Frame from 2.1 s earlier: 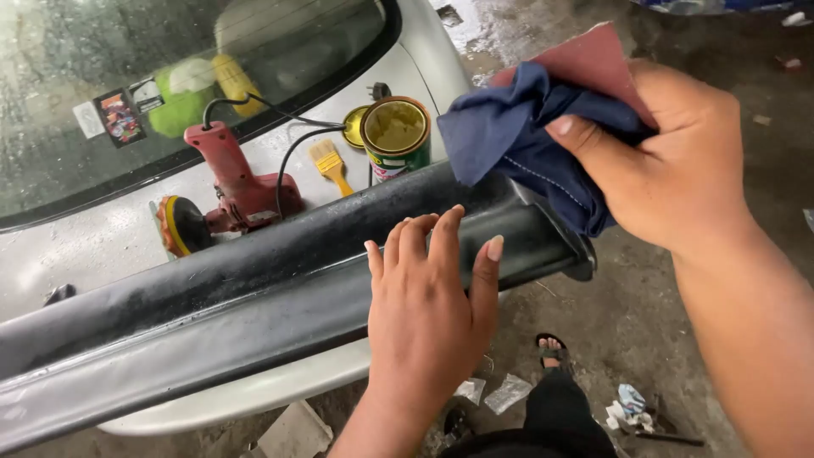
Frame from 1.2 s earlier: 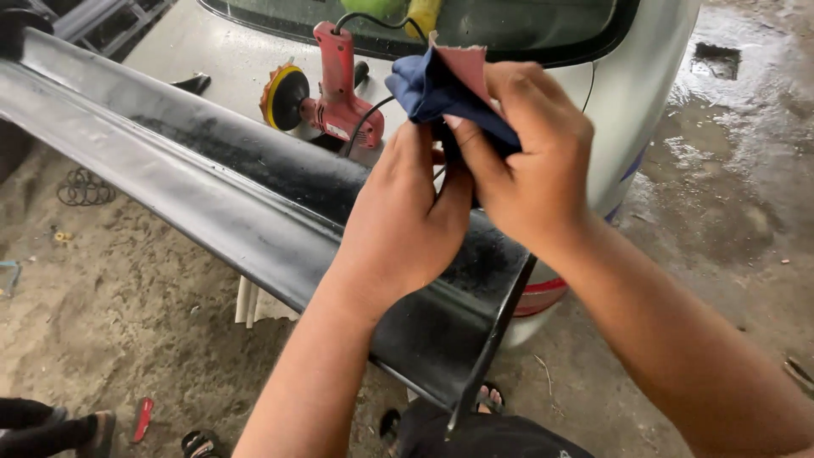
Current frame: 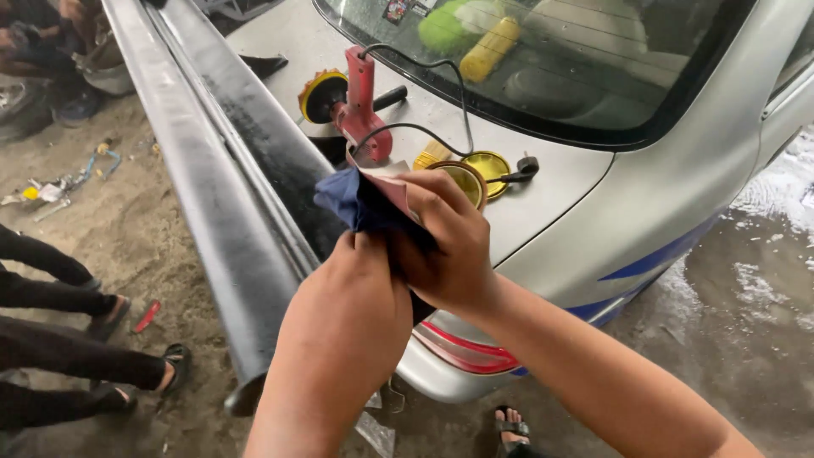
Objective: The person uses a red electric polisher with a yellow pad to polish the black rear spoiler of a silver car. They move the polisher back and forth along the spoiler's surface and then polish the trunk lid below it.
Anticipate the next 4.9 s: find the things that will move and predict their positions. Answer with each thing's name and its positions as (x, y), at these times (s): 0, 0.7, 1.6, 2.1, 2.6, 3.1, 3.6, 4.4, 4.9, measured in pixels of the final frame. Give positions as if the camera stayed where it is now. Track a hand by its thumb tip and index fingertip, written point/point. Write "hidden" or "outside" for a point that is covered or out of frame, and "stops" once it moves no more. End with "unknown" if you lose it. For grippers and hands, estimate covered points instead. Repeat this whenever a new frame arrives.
red electric polisher with yellow pad: (356, 112) (356, 112) (356, 112) (356, 112) (350, 113) (367, 86) outside outside (589, 81)
dark blue cloth with sandpaper sheet: (369, 201) (512, 90) (558, 96) stops
left hand: (389, 275)/(388, 263) (433, 217)/(388, 196) (420, 222)/(395, 204) (422, 231)/(394, 211) (424, 229)/(391, 205) (420, 228)/(387, 206) (479, 122)/(404, 79) outside (648, 74)/(617, 65)
right hand: (395, 214)/(385, 184) (514, 95)/(504, 75) (460, 129)/(450, 108) (394, 115)/(342, 89) (371, 154)/(377, 100) (393, 73)/(397, 65) outside (546, 13)/(522, 32) (524, 140)/(527, 127)

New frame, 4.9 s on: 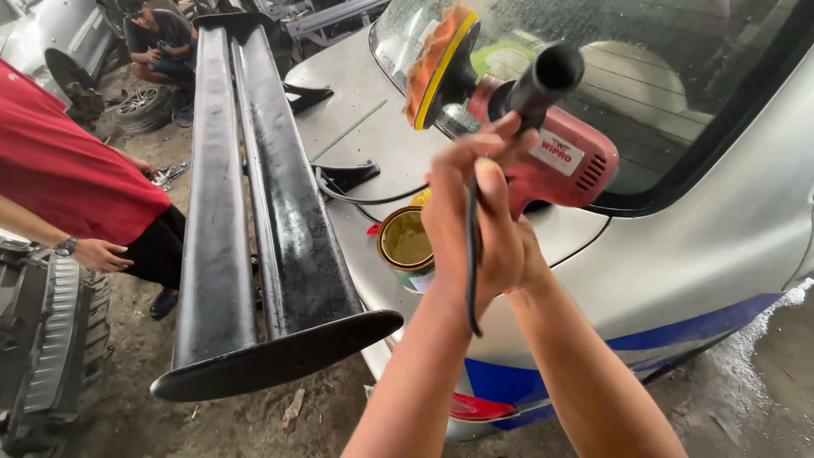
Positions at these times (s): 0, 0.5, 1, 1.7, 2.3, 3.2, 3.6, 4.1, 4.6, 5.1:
red electric polisher with yellow pad: (541, 146) (526, 151) (584, 151) (617, 227) (666, 216) (605, 430) (706, 411) (610, 300) (590, 285) (632, 298)
left hand: (484, 167)/(496, 149) (439, 283)/(385, 204) (402, 120)/(417, 119) (474, 222)/(488, 172) (588, 325)/(638, 222) outside/(528, 391) (504, 416)/(511, 447) (522, 357)/(559, 392) (532, 336)/(512, 299) (532, 272)/(509, 268)
right hand: (479, 194)/(484, 182) (473, 224)/(464, 187) (529, 225)/(524, 185) (578, 312)/(566, 275) (574, 274)/(568, 240) outside/(521, 435) (581, 427)/(580, 365) (554, 354)/(549, 351) (554, 330)/(547, 328) (558, 324)/(586, 263)

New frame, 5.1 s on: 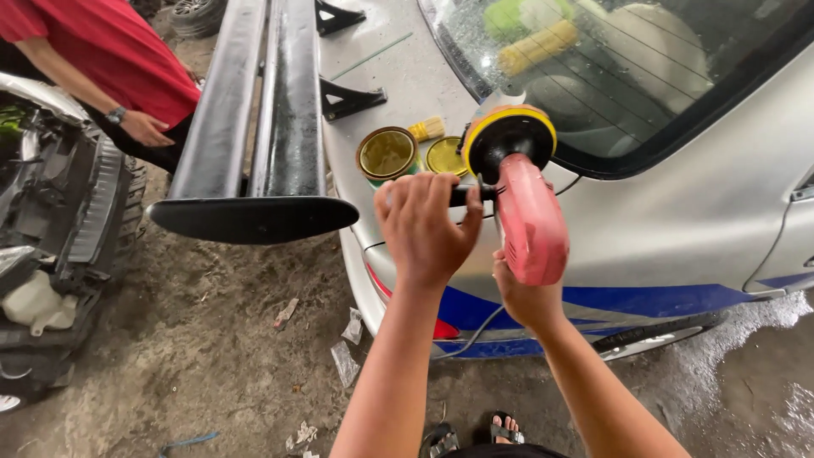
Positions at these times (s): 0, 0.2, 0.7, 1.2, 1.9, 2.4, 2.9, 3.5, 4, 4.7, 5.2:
red electric polisher with yellow pad: (524, 206) (519, 207) (501, 209) (504, 227) (347, 260) (246, 183) (219, 167) (172, 143) (173, 103) (173, 121) (193, 118)
left hand: (474, 192)/(455, 185) (465, 222)/(457, 187) (445, 216)/(440, 215) (435, 227)/(435, 230) (281, 223)/(275, 233) (216, 175)/(210, 167) (185, 158)/(186, 159) (132, 113)/(139, 124) (149, 78)/(152, 86) (176, 96)/(186, 98) (201, 95)/(211, 94)
right hand: (499, 253)/(534, 202) (506, 259)/(514, 245) (495, 264)/(506, 243) (484, 284)/(490, 288) (312, 309)/(365, 251) (196, 244)/(229, 208) (192, 234)/(212, 204) (142, 196)/(151, 204) (159, 162)/(153, 165) (150, 166)/(148, 167) (171, 150)/(166, 151)

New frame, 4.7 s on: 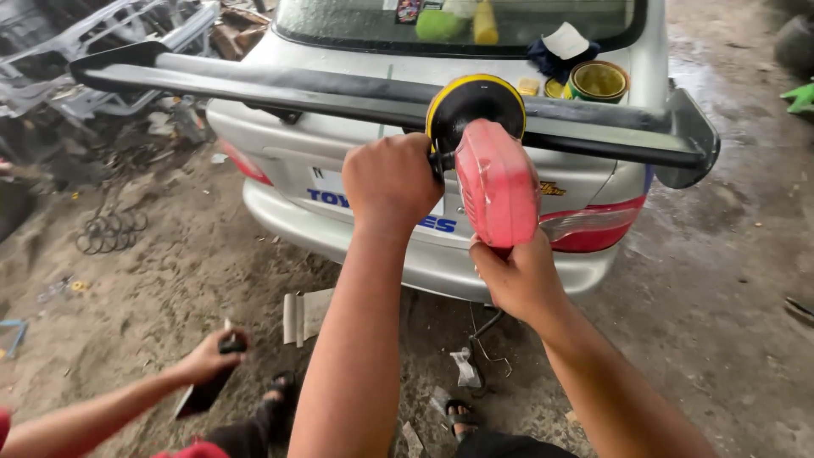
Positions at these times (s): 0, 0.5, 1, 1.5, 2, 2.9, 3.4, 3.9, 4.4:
red electric polisher with yellow pad: (491, 168) (470, 169) (465, 172) (491, 187) (474, 175) (523, 192) (590, 186) (646, 210) (637, 223)
left hand: (419, 173)/(423, 171) (410, 169)/(416, 161) (400, 168)/(408, 164) (425, 182)/(434, 179) (415, 175)/(422, 173) (470, 189)/(465, 193) (522, 184)/(519, 185) (560, 204)/(559, 205) (553, 219)/(553, 218)
right hand: (486, 247)/(480, 254) (458, 231)/(456, 236) (450, 232)/(454, 227) (478, 249)/(484, 246) (464, 230)/(467, 226) (516, 249)/(519, 247) (570, 252)/(571, 257) (620, 273)/(626, 272) (610, 281)/(620, 288)

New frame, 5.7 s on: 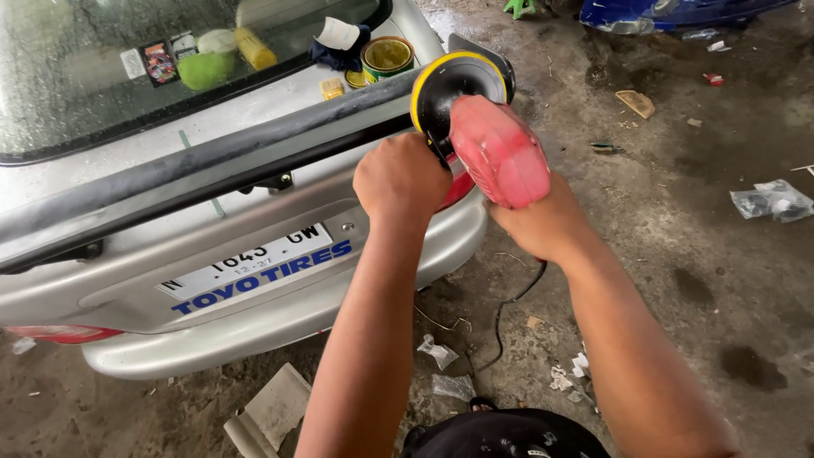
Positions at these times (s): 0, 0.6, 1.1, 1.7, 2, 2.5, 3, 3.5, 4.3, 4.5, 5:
red electric polisher with yellow pad: (490, 140) (492, 137) (490, 142) (495, 139) (493, 143) (477, 144) (472, 136) (474, 139) (431, 169) (437, 167) (415, 182)
left hand: (417, 165)/(423, 169) (417, 168)/(423, 167) (418, 167)/(422, 169) (422, 167)/(430, 172) (422, 173)/(429, 175) (404, 164)/(409, 168) (399, 167)/(408, 160) (399, 167)/(406, 162) (370, 197)/(381, 200) (374, 196)/(385, 199) (358, 207)/(367, 210)
right hand: (505, 210)/(504, 207) (499, 205)/(497, 199) (502, 214)/(506, 222) (506, 208)/(514, 217) (502, 210)/(518, 220) (496, 212)/(492, 209) (492, 210)/(490, 211) (492, 212)/(486, 218) (441, 226)/(456, 239) (452, 226)/(465, 232) (423, 234)/(436, 250)

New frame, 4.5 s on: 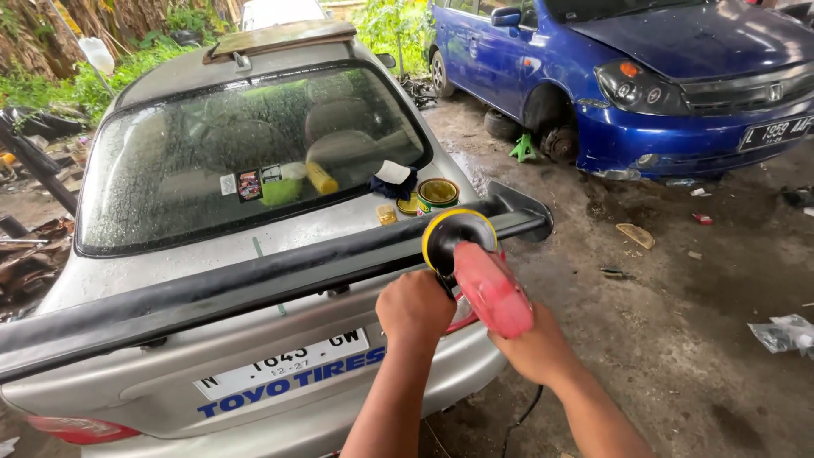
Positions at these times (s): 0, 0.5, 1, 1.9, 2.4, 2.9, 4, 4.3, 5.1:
red electric polisher with yellow pad: (483, 279) (464, 290) (441, 295) (428, 290) (434, 291) (451, 292) (492, 289) (481, 281) (503, 284)
left hand: (427, 300)/(436, 304) (412, 309)/(418, 312) (389, 316)/(397, 319) (377, 311)/(380, 312) (385, 313)/(387, 315) (411, 312)/(406, 323) (461, 304)/(451, 312) (448, 294)/(439, 310) (470, 297)/(460, 312)
right hand: (497, 331)/(510, 337) (471, 338)/(484, 353) (451, 343)/(460, 355) (442, 344)/(444, 340) (450, 343)/(450, 339) (463, 347)/(461, 327) (505, 332)/(506, 314) (506, 326)/(502, 311) (518, 322)/(519, 306)

